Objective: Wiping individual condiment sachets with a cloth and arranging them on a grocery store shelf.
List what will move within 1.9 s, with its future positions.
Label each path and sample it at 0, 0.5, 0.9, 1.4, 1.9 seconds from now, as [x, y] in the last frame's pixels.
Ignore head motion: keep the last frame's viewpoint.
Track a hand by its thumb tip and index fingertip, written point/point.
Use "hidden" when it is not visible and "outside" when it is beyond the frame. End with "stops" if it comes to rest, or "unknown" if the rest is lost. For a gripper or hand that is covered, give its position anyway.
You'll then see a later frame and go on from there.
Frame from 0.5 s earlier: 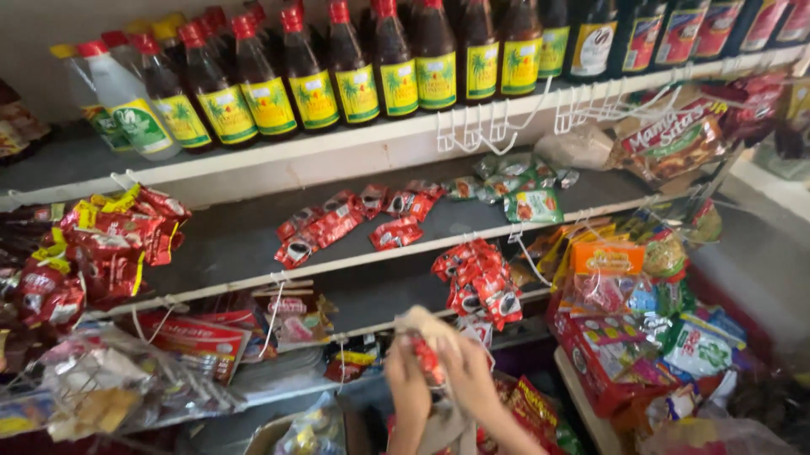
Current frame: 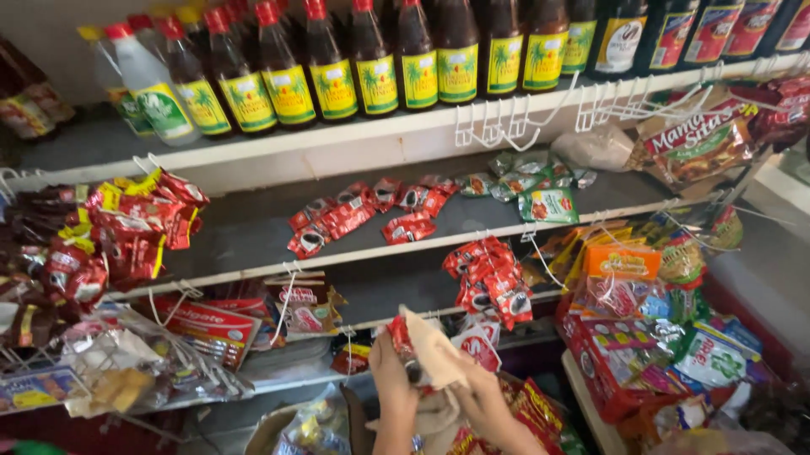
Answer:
red sachet strip: [402, 341] [438, 363] [445, 352] [429, 342] [449, 377]
beige cloth: [434, 351] [446, 326] [459, 321] [448, 318] [458, 332]
left hand: [382, 330]/[401, 328] [417, 332]/[435, 333] [473, 366]/[457, 335] [416, 336]/[430, 330] [444, 352]/[449, 337]
right hand: [454, 374]/[443, 349] [451, 346]/[441, 322] [469, 322]/[451, 320] [440, 339]/[458, 303] [451, 342]/[443, 314]

